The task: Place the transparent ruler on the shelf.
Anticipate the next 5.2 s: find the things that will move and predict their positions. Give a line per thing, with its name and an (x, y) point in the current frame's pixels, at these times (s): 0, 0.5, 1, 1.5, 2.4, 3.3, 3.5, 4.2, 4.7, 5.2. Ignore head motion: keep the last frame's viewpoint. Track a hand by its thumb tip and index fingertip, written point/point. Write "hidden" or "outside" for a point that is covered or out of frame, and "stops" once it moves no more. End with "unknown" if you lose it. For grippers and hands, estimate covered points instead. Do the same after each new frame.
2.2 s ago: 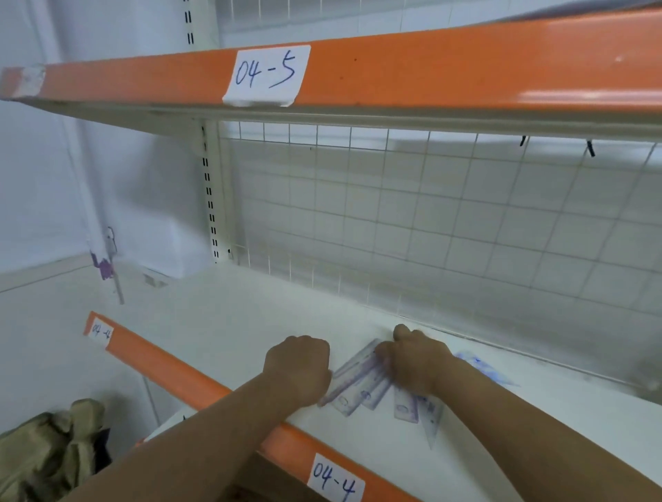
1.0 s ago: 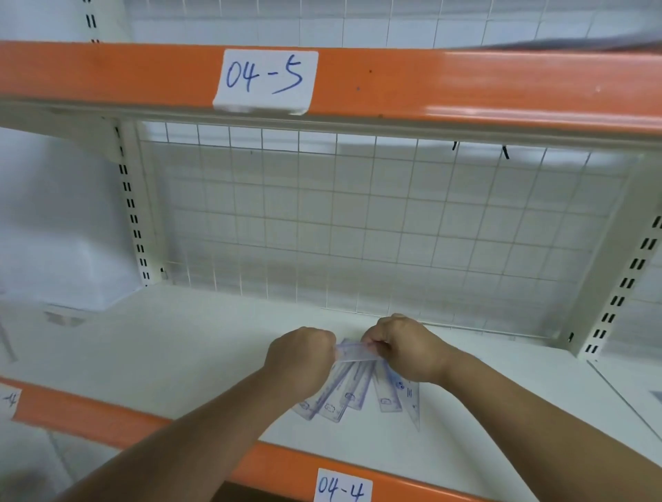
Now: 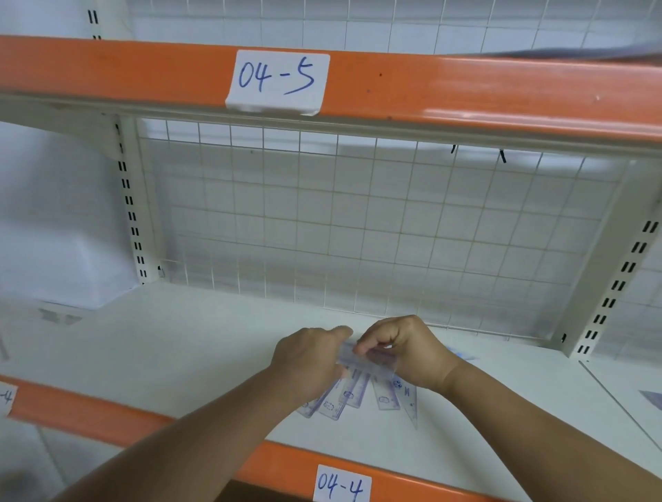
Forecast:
transparent straight ruler: (364, 363) (359, 362) (362, 352) (365, 332) (356, 337) (362, 389) (360, 392) (433, 385) (527, 416) outside
left hand: (346, 360)/(348, 327) (316, 366)/(316, 358) (311, 362)/(310, 319) (335, 354)/(328, 359) (353, 350)/(345, 363) (357, 361)/(359, 359) (362, 362)/(361, 364) (402, 395)/(394, 370) (510, 430)/(487, 404) outside
right hand: (368, 355)/(356, 352) (374, 337)/(373, 327) (403, 381)/(400, 364) (365, 363)/(377, 353) (355, 375)/(374, 366) (404, 378)/(386, 361) (406, 379)/(396, 373) (494, 440)/(483, 410) (616, 452)/(602, 406) outside

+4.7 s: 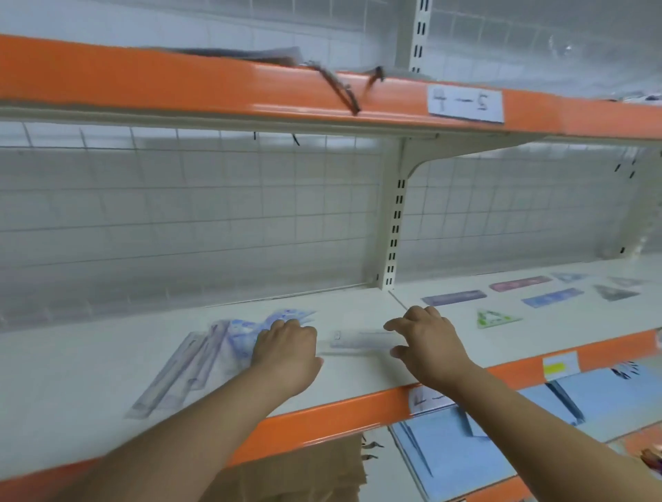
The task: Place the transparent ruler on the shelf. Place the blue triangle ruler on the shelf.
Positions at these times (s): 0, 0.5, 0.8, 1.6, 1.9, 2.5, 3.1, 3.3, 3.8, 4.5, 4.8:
transparent straight ruler: (358, 343) (467, 351) (485, 344) (443, 312) (424, 312) (418, 314) (428, 306) (431, 303) (431, 303) hidden hidden
left hand: (323, 353)/(309, 341) (468, 364)/(446, 349) (489, 346)/(468, 335) (441, 304)/(437, 300) (430, 305)/(424, 303) (431, 302)/(420, 301) (423, 306)/(410, 305) (408, 316)/(394, 314) (330, 382)/(309, 373) (192, 403)/(178, 399) (149, 368)/(139, 364)
right hand: (388, 340)/(380, 313) (533, 352)/(515, 327) (556, 340)/(536, 317) (496, 300)/(478, 287) (474, 292)/(473, 296) (466, 294)/(453, 296) (444, 292)/(439, 298) (431, 304)/(424, 308) (364, 348)/(347, 340) (261, 362)/(249, 359) (228, 337)/(215, 337)

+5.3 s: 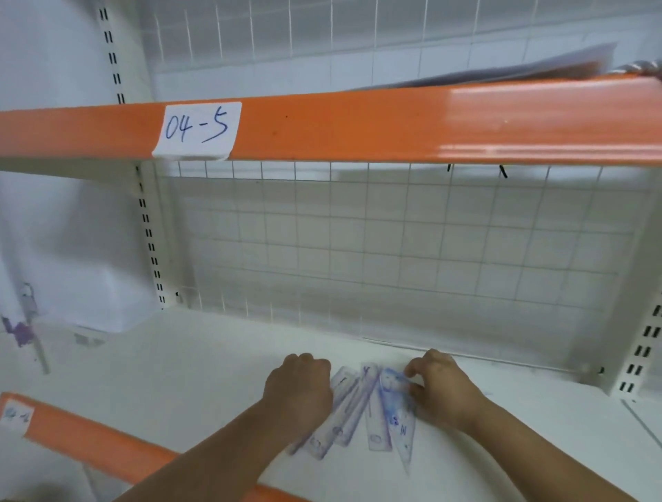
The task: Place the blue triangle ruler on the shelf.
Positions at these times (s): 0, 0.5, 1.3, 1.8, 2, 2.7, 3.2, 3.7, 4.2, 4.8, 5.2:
blue triangle ruler: (440, 391) (421, 392) (423, 395) (381, 388) (378, 396) (378, 374) (376, 377) (363, 383) (358, 382) (377, 393) (372, 392)
blue triangle ruler: hidden hidden hidden hidden hidden (383, 377) (381, 380) (372, 386) (397, 401) (428, 421) (428, 421)
left hand: (322, 377)/(322, 370) (328, 378)/(325, 375) (331, 380)/(331, 375) (379, 395)/(350, 406) (385, 413)/(361, 403) (354, 385)/(331, 391) (351, 387)/(336, 390) (346, 376)/(340, 387) (353, 378)/(346, 384) (361, 412)/(342, 382) (333, 389)/(334, 387)
right hand: (410, 380)/(401, 369) (421, 395)/(422, 385) (446, 399)/(445, 406) (393, 384)/(376, 379) (399, 391)/(377, 383) (390, 408)/(393, 368) (390, 382)/(393, 369) (374, 389)/(369, 364) (376, 393)/(373, 396) (415, 389)/(413, 392) (402, 386)/(398, 397)

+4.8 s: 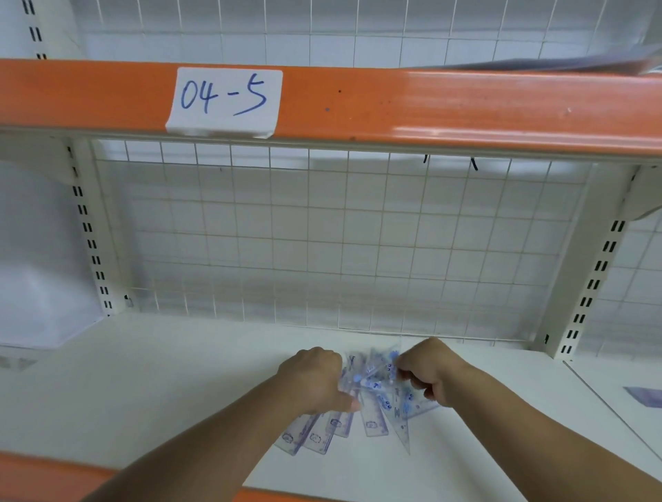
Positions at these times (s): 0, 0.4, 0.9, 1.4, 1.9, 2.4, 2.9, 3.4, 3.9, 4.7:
blue triangle ruler: (370, 381) (366, 380) (365, 396) (403, 397) (505, 436) outside outside outside outside outside
left hand: (358, 401)/(332, 374) (325, 382)/(326, 380) (331, 390)/(328, 381) (336, 388)/(331, 384) (439, 423)/(424, 406) outside outside outside outside outside
right hand: (404, 372)/(406, 376) (394, 371)/(393, 382) (367, 421)/(360, 370) (403, 418)/(401, 373) (506, 460)/(502, 390) outside outside outside outside outside

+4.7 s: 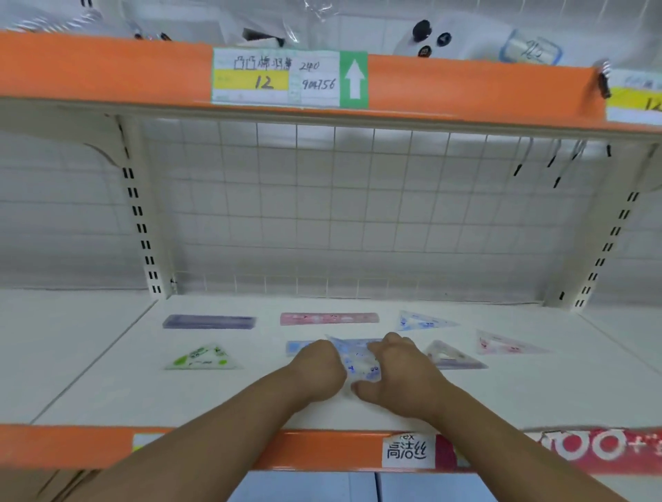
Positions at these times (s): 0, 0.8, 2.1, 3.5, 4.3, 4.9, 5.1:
blue triangle ruler: (358, 360) (351, 373) (320, 385) (331, 387) stops
left hand: (326, 376)/(325, 386) (292, 349)/(294, 359) (314, 355)/(305, 365) (234, 341)/(229, 332) outside outside outside
right hand: (349, 383)/(365, 364) (350, 393)/(366, 376) (362, 401)/(332, 353) (323, 322)/(321, 334) outside outside outside

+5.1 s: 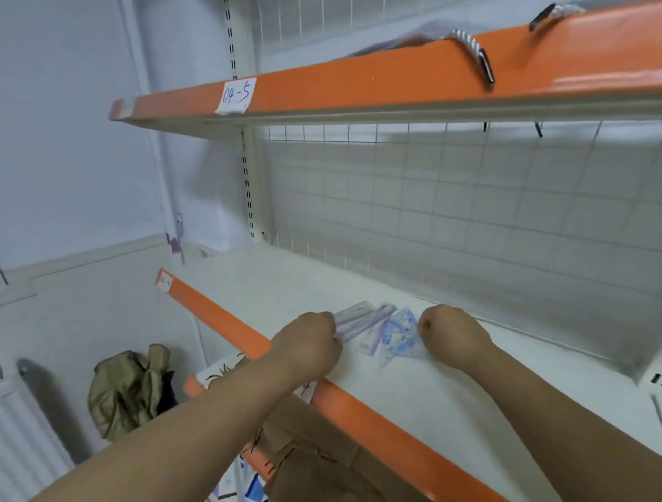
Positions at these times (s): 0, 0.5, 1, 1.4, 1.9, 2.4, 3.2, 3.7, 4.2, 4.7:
blue triangle ruler: (412, 345) (413, 348) (398, 326) (395, 323) (428, 352) (548, 450) hidden hidden hidden hidden
left hand: (337, 332)/(329, 330) (369, 326)/(371, 315) (382, 331)/(370, 320) (382, 330)/(377, 320) (378, 342)/(377, 334) (480, 407)/(473, 395) unknown
right hand: (428, 328)/(424, 335) (418, 353)/(428, 354) (424, 323)/(408, 313) (392, 330)/(407, 324) (434, 361)/(457, 341) (562, 473)/(610, 444) unknown

